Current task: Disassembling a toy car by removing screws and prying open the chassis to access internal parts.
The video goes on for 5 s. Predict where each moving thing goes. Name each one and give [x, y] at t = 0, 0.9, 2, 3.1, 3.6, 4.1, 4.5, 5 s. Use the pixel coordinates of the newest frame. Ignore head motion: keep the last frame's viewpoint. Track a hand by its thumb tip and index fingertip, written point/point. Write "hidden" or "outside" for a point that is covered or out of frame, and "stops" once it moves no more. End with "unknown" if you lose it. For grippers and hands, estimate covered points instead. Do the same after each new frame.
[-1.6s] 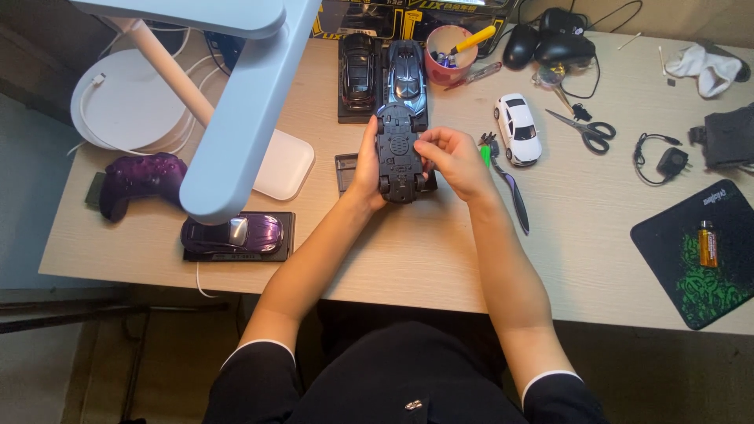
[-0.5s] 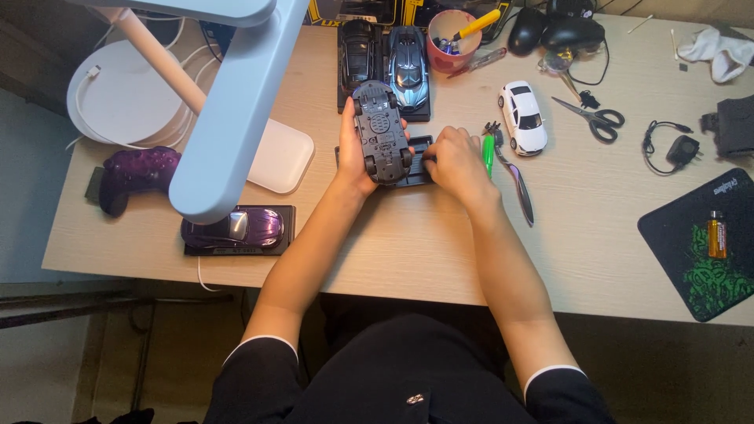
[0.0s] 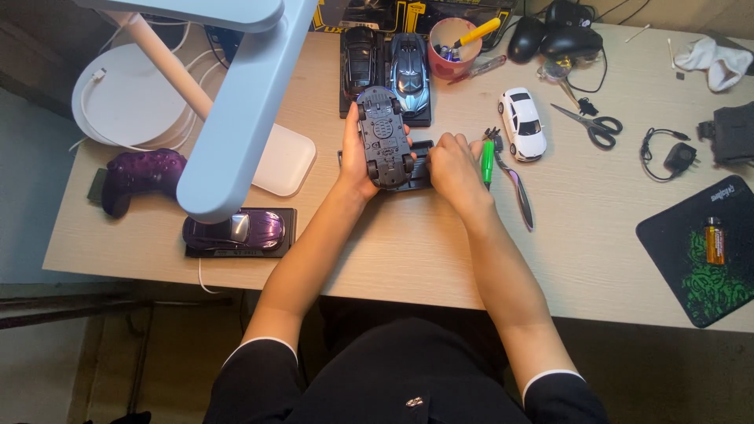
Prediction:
toy car with black chassis: [384, 137] [388, 139] [389, 141] [405, 153] [418, 161] [419, 162] [419, 163] [397, 145]
black plastic tray base: [398, 173] [408, 172] [375, 171] stops
left hand: [355, 104]/[398, 117] [359, 105]/[404, 120] [363, 107]/[407, 120] [382, 116]/[422, 132] [398, 122]/[437, 135] [402, 121]/[444, 137] [399, 125]/[442, 139] [387, 127]/[417, 130]
right hand: [431, 163]/[433, 164] [446, 172]/[441, 172] [444, 173]/[445, 167] [426, 139]/[426, 134] [404, 155]/[406, 151] [405, 160]/[409, 153] [404, 160]/[407, 145] [440, 119]/[439, 115]

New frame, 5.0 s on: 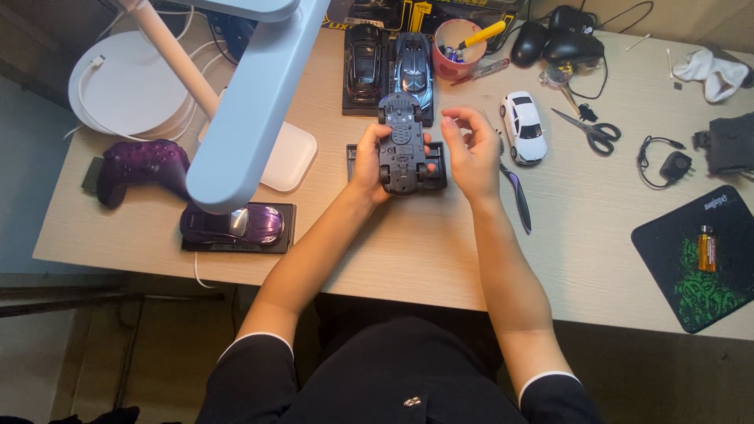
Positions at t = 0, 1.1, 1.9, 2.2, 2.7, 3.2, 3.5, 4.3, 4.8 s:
toy car with black chassis: [401, 144] [331, 108] [346, 113] [350, 114] [356, 116] [380, 130] [413, 155] [423, 167] [425, 167]
black plastic tray base: [396, 167] [396, 167] [405, 171] [409, 173] [413, 176] [396, 180] stops
left hand: [392, 125]/[422, 129] [301, 90]/[339, 84] [312, 82]/[355, 84] [317, 83]/[358, 86] [321, 86]/[368, 92] [345, 94]/[396, 112] [386, 112]/[435, 139] [406, 125]/[448, 158] [408, 124]/[448, 157]
right hand: [446, 119]/[445, 114] [358, 172]/[353, 173] [356, 192]/[356, 198] [359, 191]/[356, 200] [360, 195]/[361, 199] [398, 153]/[390, 156] [454, 109]/[453, 107] [438, 120]/[439, 118] [437, 119]/[439, 118]

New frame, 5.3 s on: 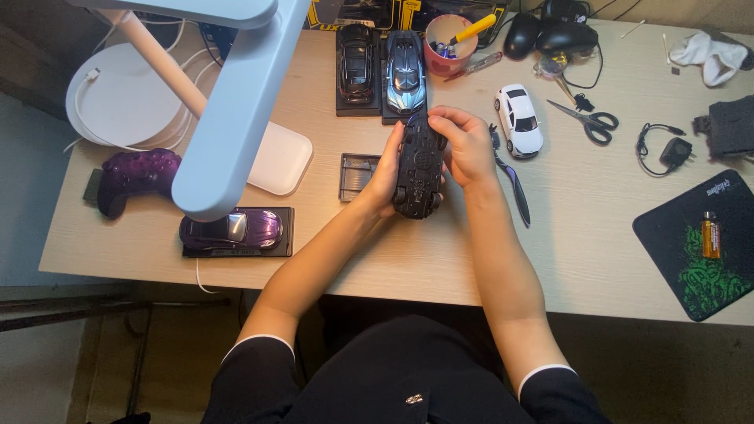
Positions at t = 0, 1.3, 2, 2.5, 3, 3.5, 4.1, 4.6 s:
left hand: [401, 124]/[442, 156] [401, 123]/[443, 153] [400, 123]/[443, 153] [403, 123]/[444, 154] [404, 124]/[446, 156] [421, 133]/[442, 159] stops

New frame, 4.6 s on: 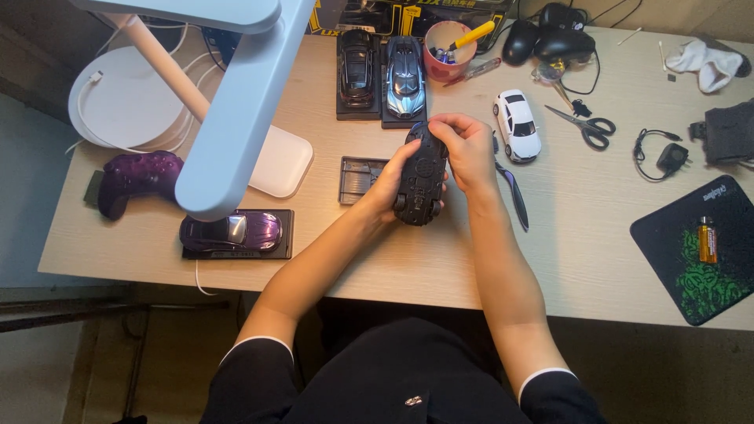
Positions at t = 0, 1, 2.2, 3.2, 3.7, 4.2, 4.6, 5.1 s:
toy car with black chassis: [421, 173] [421, 173] [418, 169] [410, 162] [397, 151] [402, 153] [412, 172] [398, 165]
green screwdriver: hidden hidden hidden [484, 193] [484, 193] [486, 168] [553, 116] hidden
left hand: [419, 136]/[444, 168] [418, 137]/[447, 164] [423, 155]/[440, 156] [406, 136]/[430, 152] [373, 116]/[414, 133] [381, 119]/[421, 133] [385, 147]/[429, 147] [367, 139]/[417, 144]
right hand: [430, 124]/[433, 121] [428, 125]/[433, 120] [441, 115]/[435, 111] [424, 154]/[425, 115] [500, 163]/[513, 169] [475, 160]/[484, 152] [501, 112]/[504, 91] [479, 127]/[483, 108]

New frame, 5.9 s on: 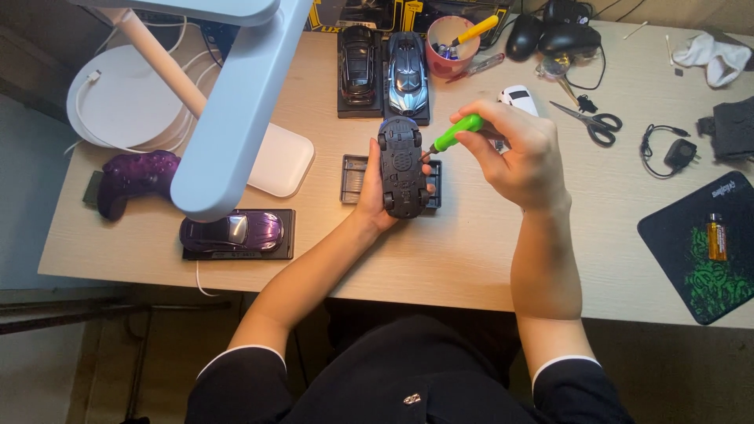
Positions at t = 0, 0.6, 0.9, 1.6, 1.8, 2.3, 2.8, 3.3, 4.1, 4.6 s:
green screwdriver: hidden [452, 148] [449, 159] [438, 156] [437, 156] [447, 158] [452, 157] [439, 159] [436, 154] [439, 162]
right hand: [459, 127]/[459, 115] [467, 123]/[483, 117] [469, 129]/[499, 134] [473, 127]/[487, 126] [467, 129]/[494, 135] [473, 126]/[506, 143] [477, 138]/[496, 128] [470, 117]/[499, 140] [475, 141]/[490, 130] [463, 154]/[480, 145]

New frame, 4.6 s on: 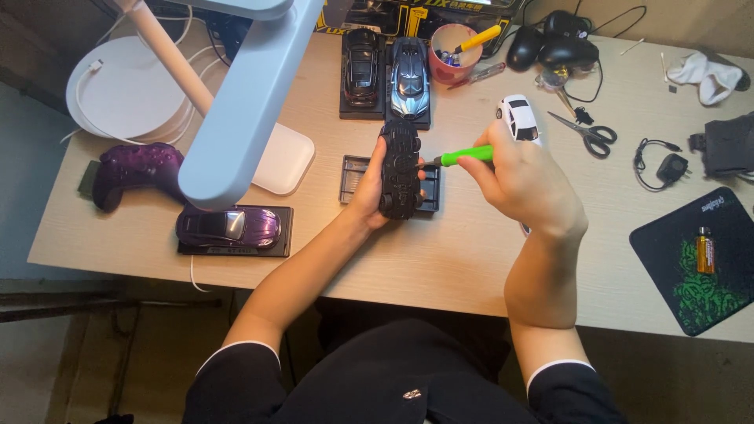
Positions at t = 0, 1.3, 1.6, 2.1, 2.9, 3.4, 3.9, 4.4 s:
toy car with black chassis: [399, 168] [397, 170] [400, 168] [401, 168] [403, 173] [402, 173] [406, 175] [412, 182]
green screwdriver: [457, 158] [455, 162] [459, 159] [458, 161] [435, 159] [433, 161] [440, 170] [441, 166]
left hand: [383, 140]/[418, 153] [382, 136]/[418, 155] [386, 139]/[419, 158] [387, 140]/[420, 158] [387, 138]/[428, 157] [384, 135]/[428, 160] [396, 145]/[412, 146] [399, 146]/[437, 171]
right hand: [465, 159]/[483, 150] [470, 171]/[477, 153] [469, 160]/[492, 153] [463, 164]/[486, 156] [444, 158]/[451, 151] [441, 164]/[449, 154] [455, 178]/[466, 168] [440, 161]/[466, 158]

